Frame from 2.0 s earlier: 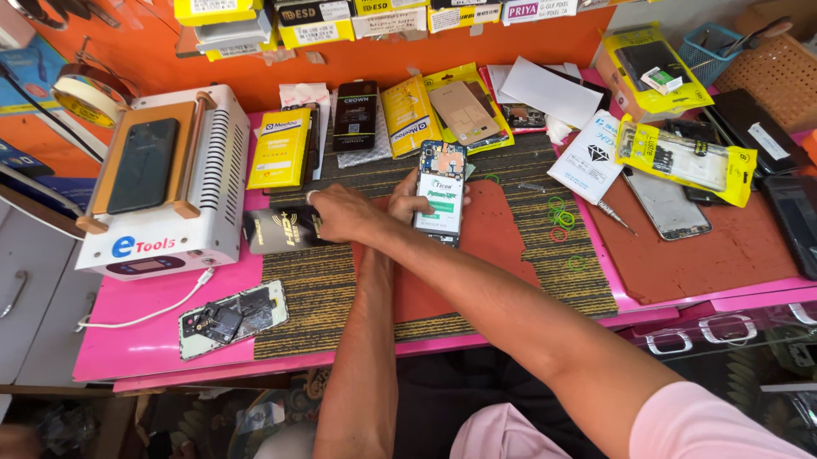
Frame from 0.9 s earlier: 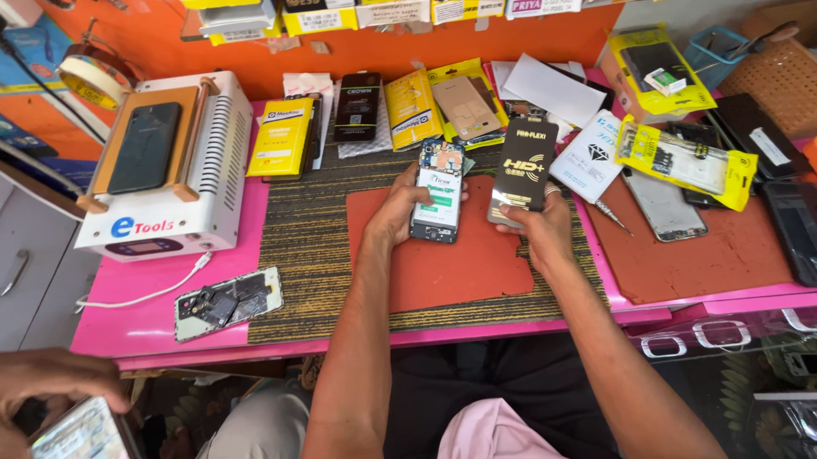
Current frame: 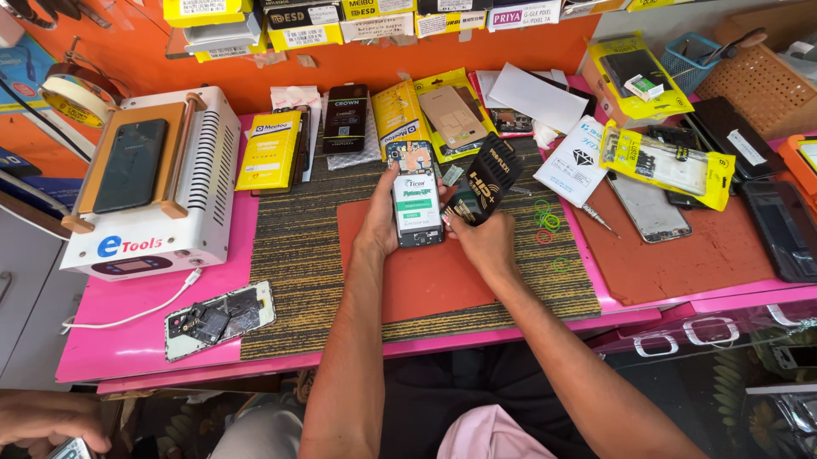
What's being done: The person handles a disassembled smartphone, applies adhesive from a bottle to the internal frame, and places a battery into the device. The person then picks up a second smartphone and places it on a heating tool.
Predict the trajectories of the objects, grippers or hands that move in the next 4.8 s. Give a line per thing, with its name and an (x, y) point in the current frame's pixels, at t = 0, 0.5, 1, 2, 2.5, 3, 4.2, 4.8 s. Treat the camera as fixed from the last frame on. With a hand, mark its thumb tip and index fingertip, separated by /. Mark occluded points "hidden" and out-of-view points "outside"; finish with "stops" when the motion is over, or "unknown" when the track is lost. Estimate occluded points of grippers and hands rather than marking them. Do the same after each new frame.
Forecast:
black HD+ screen protector sheet: (486, 180) (462, 178) (471, 175) (465, 162) (454, 169) (459, 173) (481, 175) (495, 188)
left hand: (393, 165)/(437, 181) (390, 167)/(432, 170) (389, 167)/(433, 173) (392, 169)/(424, 171) (388, 170)/(418, 174) (388, 171)/(417, 173) (379, 166)/(422, 169) (391, 163)/(444, 178)
right hand: (451, 216)/(453, 210) (445, 214)/(454, 215) (444, 214)/(451, 212) (444, 204)/(453, 201) (440, 219)/(455, 207) (442, 226)/(450, 213) (445, 218)/(446, 199) (459, 232)/(457, 214)

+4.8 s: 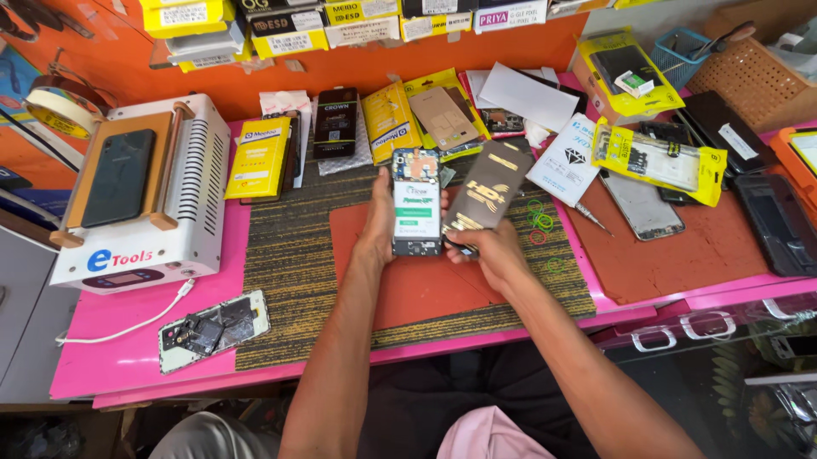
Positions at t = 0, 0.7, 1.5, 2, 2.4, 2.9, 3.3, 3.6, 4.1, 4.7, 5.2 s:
opened smartphone with white battery: (416, 201) (439, 243) (436, 243) (442, 239) (431, 236) stops
black HD+ screen protector sheet: (488, 191) (505, 150) (448, 154) (449, 151) (426, 159) (394, 168) (390, 171) (382, 175) (380, 181) (367, 182) (394, 180)
left hand: (382, 169)/(437, 183) (431, 251)/(443, 230) (413, 190)/(410, 169) (419, 280)/(401, 229) (391, 225)/(392, 212) (386, 219)/(381, 212) (386, 220)/(380, 214) (386, 220)/(382, 213) (387, 220)/(381, 213) (385, 219)/(381, 202) (384, 220)/(382, 215)
right hand: (452, 236)/(451, 218) (478, 217)/(480, 202) (483, 165)/(491, 134) (444, 202)/(444, 183) (418, 199)/(416, 180) (417, 206)/(429, 202) (414, 208)/(419, 201) (413, 211)/(422, 203) (409, 214)/(418, 203) (404, 216)/(407, 201) (432, 217)/(434, 203)

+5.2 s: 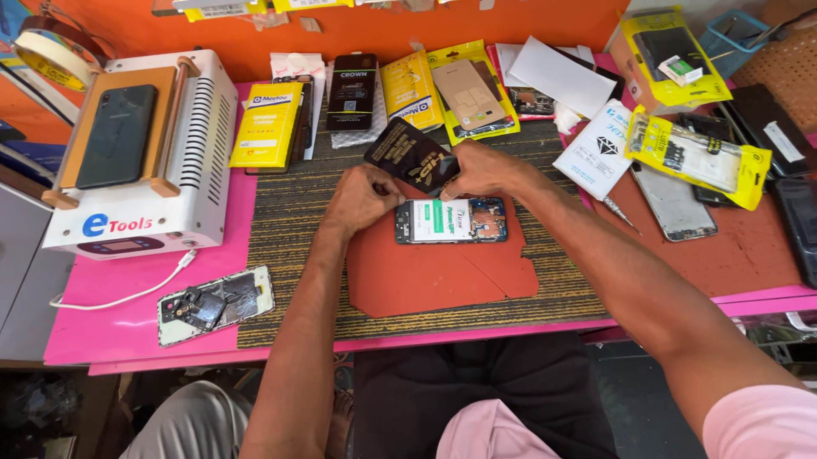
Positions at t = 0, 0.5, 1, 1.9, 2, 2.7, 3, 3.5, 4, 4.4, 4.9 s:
black HD+ screen protector sheet: (412, 157) (443, 143) (452, 143) (468, 140) (467, 141) (476, 135) (476, 137) (478, 136) (462, 164) (461, 147) (475, 141)
left hand: (398, 200)/(396, 194) (421, 242)/(415, 194) (422, 252)/(418, 198) (424, 251)/(420, 198) (424, 251)/(420, 198) (424, 251)/(420, 198) (423, 251)/(421, 199) (422, 251)/(420, 198) (423, 251)/(420, 198) (413, 199)/(386, 143) (435, 178)/(433, 169)
right hand: (450, 200)/(452, 184) (467, 188)/(471, 176) (470, 195)/(475, 189) (475, 194)/(478, 191) (476, 195)/(480, 194) (479, 194)/(477, 192) (477, 194)/(478, 193) (475, 193)/(474, 188) (476, 190)/(489, 171) (498, 188)/(503, 172) (453, 197)/(449, 181)

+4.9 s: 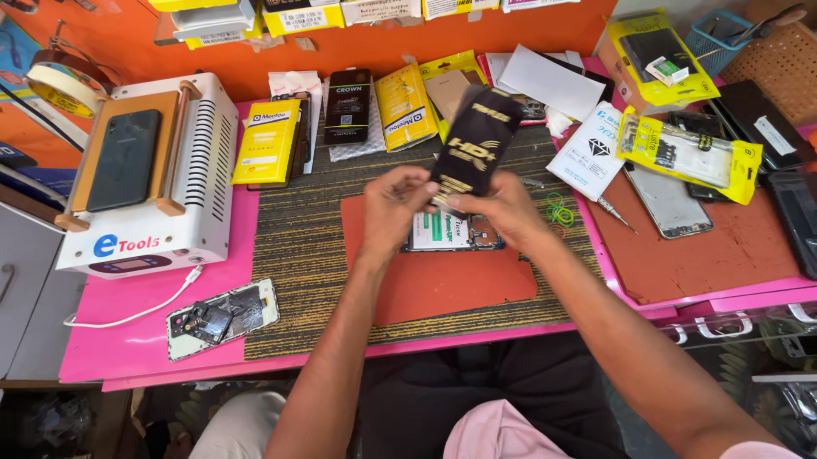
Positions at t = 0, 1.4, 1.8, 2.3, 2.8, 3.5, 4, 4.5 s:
black HD+ screen protector sheet: (474, 147) (458, 153) (448, 153) (427, 176) (411, 173) (438, 173) (464, 155) (473, 141)
left hand: (435, 185)/(434, 175) (444, 257)/(421, 207) (444, 258)/(423, 209) (443, 261)/(423, 210) (444, 259)/(421, 202) stops
right hand: (453, 203)/(450, 187) (475, 202)/(476, 191) (471, 204)/(472, 188) (464, 208)/(471, 195) (438, 207)/(447, 193) (467, 196)/(475, 179) (477, 202)/(479, 192) (479, 197)/(479, 193)

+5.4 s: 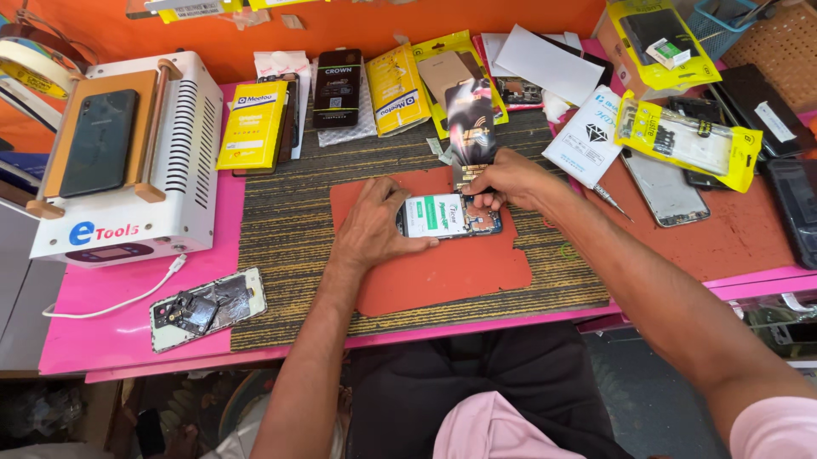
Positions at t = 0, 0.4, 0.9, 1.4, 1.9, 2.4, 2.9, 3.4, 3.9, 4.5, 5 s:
black HD+ screen protector sheet: (471, 131) (454, 134) (473, 131) (467, 135) (469, 134) (467, 134) (468, 138) (457, 141) (449, 144) (458, 135) (465, 118)
right hand: (471, 189)/(474, 191) (464, 187)/(487, 167) (466, 185)/(466, 175) (465, 187)/(465, 176) (463, 186)/(465, 177) (468, 182)/(479, 177) (462, 183)/(460, 164) (457, 184)/(453, 166) (458, 192)/(457, 169) (462, 140)/(454, 104) (459, 179)/(457, 179)

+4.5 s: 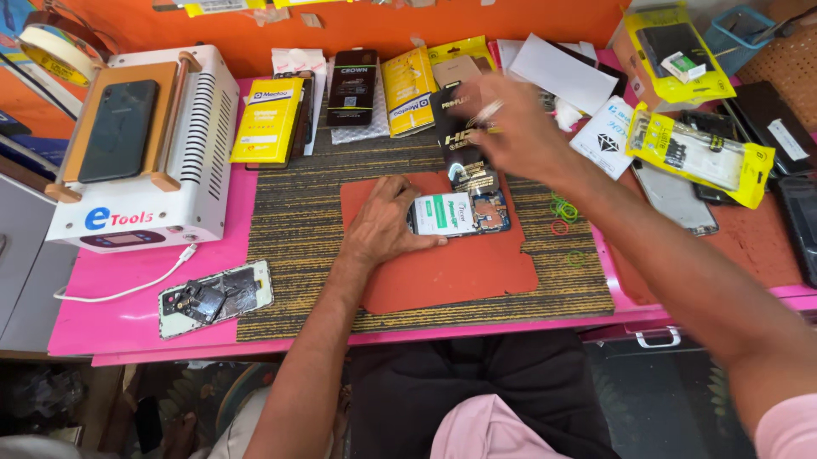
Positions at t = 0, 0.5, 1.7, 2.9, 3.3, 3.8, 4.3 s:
black HD+ screen protector sheet: (465, 138) (472, 122) (471, 125) (460, 124) (449, 112) (448, 131) (451, 135)
right hand: (469, 143)/(462, 107) (464, 182)/(462, 182) (444, 185)/(437, 182) (440, 185)/(435, 181) (432, 181)/(431, 169) (463, 183)/(469, 167) (462, 183)/(461, 171)

